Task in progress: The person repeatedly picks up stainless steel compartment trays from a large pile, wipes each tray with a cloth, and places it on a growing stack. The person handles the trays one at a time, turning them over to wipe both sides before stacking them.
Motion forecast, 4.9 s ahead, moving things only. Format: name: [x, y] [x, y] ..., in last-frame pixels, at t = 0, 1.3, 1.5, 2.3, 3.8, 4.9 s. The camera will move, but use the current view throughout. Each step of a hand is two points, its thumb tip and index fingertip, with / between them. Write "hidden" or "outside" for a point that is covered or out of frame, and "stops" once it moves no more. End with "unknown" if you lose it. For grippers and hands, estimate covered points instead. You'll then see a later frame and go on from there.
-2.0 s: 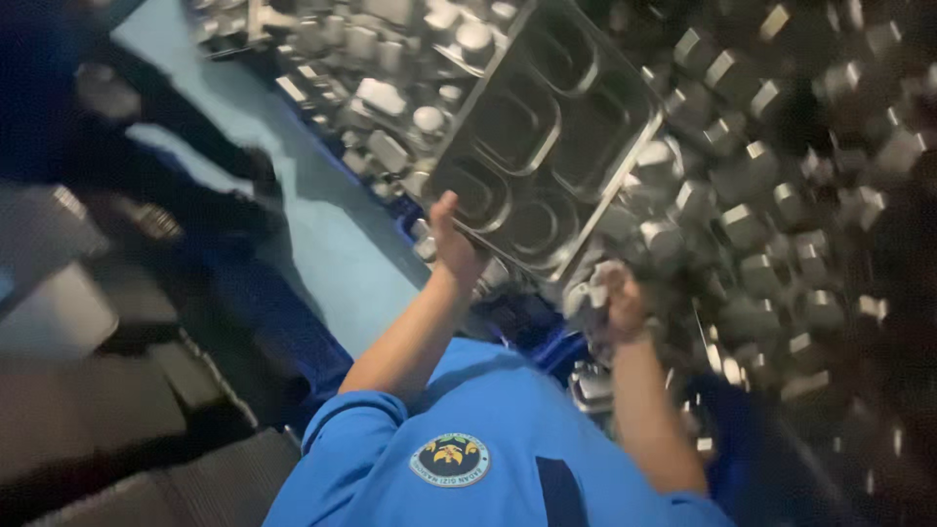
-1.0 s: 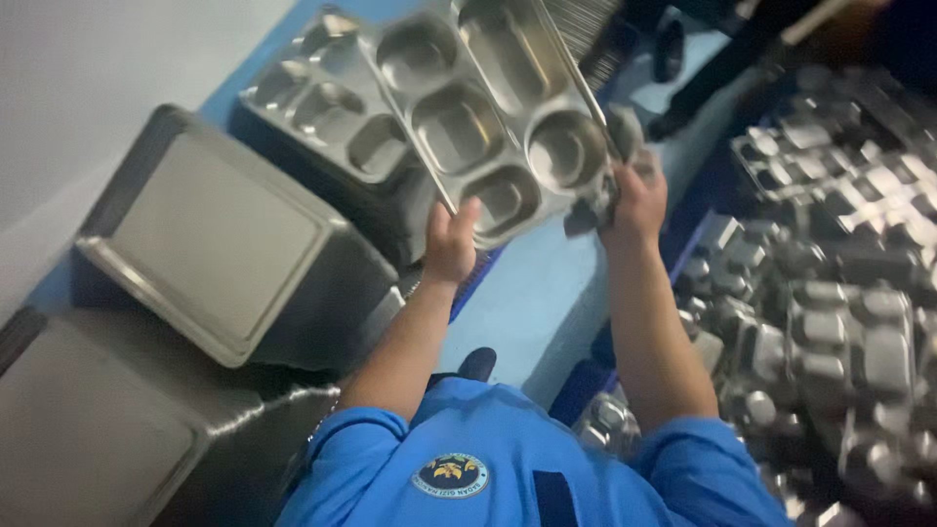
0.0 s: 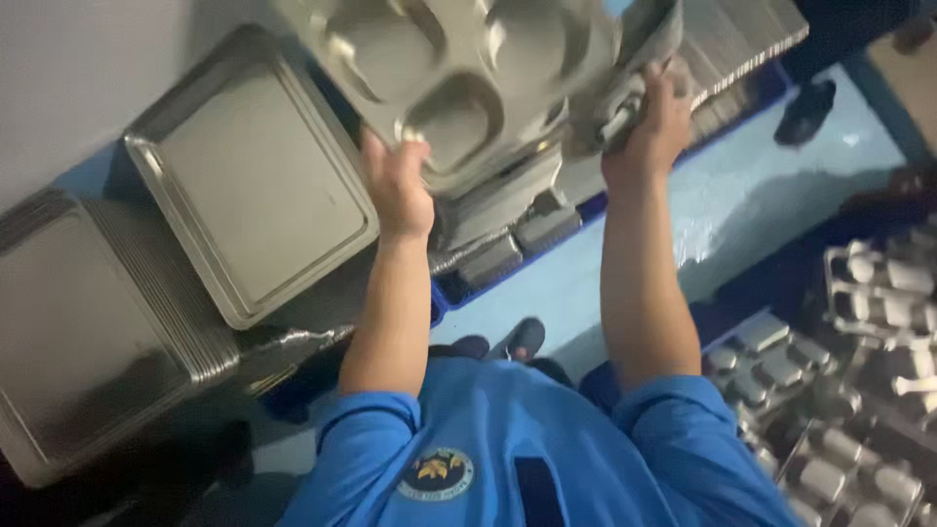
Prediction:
grey wiping cloth: [632, 81] outside outside outside outside outside
left hand: [413, 150]/[402, 107] outside outside outside outside outside
right hand: [644, 81]/[646, 67] outside outside outside outside outside

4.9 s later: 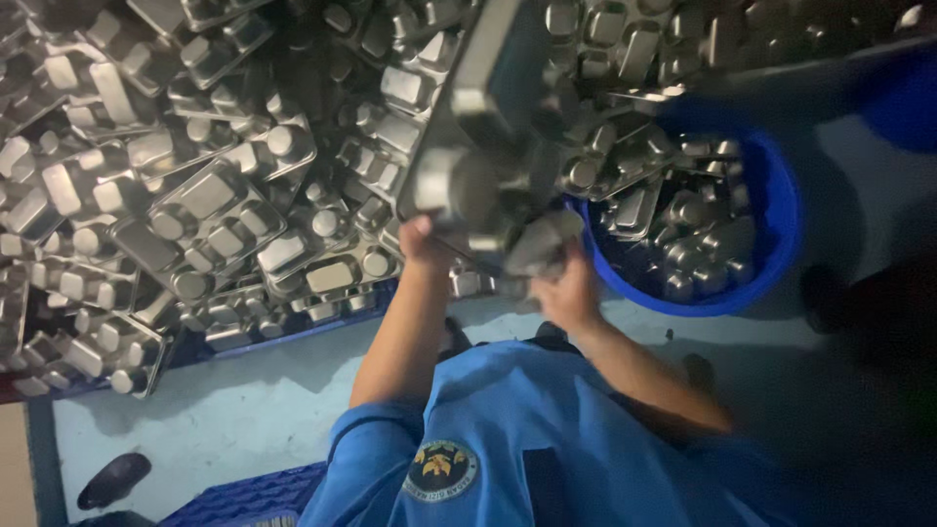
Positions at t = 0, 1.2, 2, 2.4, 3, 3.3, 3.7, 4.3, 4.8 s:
grey wiping cloth: [542, 246] [530, 154] [555, 119] [538, 102] [520, 278] [604, 153] [571, 186] [543, 214] [572, 183]
steel compartment tray: [490, 124] [456, 172] [497, 157] [492, 200] [447, 147] [545, 178] [490, 177] [474, 163] [489, 191]
left hand: [427, 222]/[447, 164] [369, 228]/[395, 184] [466, 281]/[469, 191] [429, 326]/[452, 222] [403, 264]/[410, 189] [518, 312]/[516, 201] [505, 288]/[541, 219] [425, 220]/[438, 204] [436, 248]/[447, 226]
right hand: [523, 270]/[546, 221] [536, 163]/[539, 135] [591, 153]/[559, 105] [580, 71]/[572, 53] [507, 238]/[508, 201] [622, 182]/[569, 153] [530, 212]/[523, 193] [507, 220]/[530, 196] [526, 205]/[527, 196]

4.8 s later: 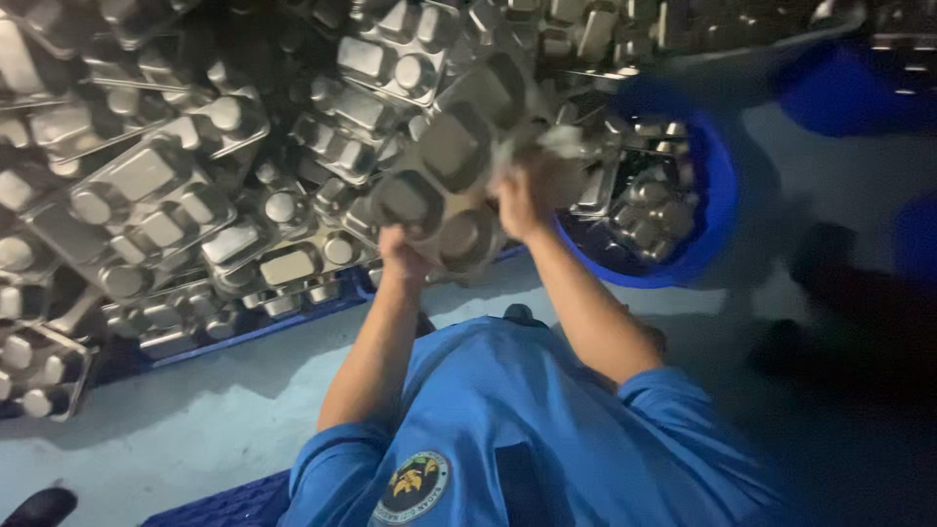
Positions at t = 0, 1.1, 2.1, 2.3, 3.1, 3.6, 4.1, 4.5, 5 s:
grey wiping cloth: [545, 158] [547, 121] [480, 261] [488, 273] [172, 397] [59, 468] outside [108, 397] [382, 176]
steel compartment tray: [457, 168] [486, 182] [489, 222] [469, 230] outside outside outside outside hidden
left hand: [403, 231]/[413, 206] [457, 229]/[447, 171] [465, 237]/[448, 204] [446, 246]/[427, 214] outside outside outside [144, 407]/[136, 392] [343, 201]/[339, 196]
right hand: [497, 182]/[497, 172] [524, 150]/[536, 136] [479, 281]/[475, 256] [473, 299]/[470, 292] [135, 378]/[109, 361] [2, 453]/outside outside [84, 367]/[71, 386] [395, 155]/[394, 141]

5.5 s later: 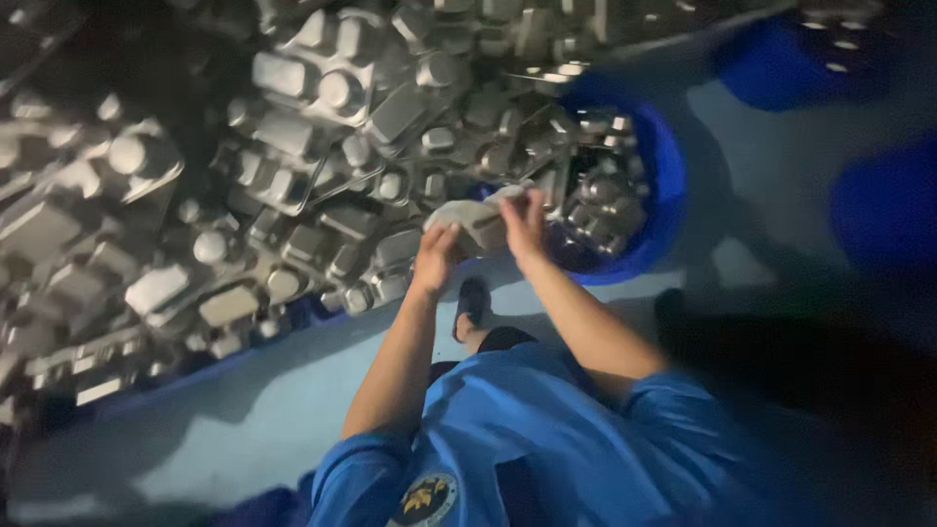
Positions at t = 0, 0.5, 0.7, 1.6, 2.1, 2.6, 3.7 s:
grey wiping cloth: [476, 220] [427, 196] [411, 196] [442, 105] [420, 80] outside outside
left hand: [459, 221]/[469, 222] [404, 210]/[392, 175] [385, 207]/[355, 187] [443, 136]/[436, 109] [395, 88]/[367, 74] outside outside
right hand: [511, 200]/[520, 191] [468, 176]/[440, 179] [447, 187]/[437, 168] [472, 125]/[460, 125] [445, 79]/[431, 72] [361, 10]/[358, 11] outside

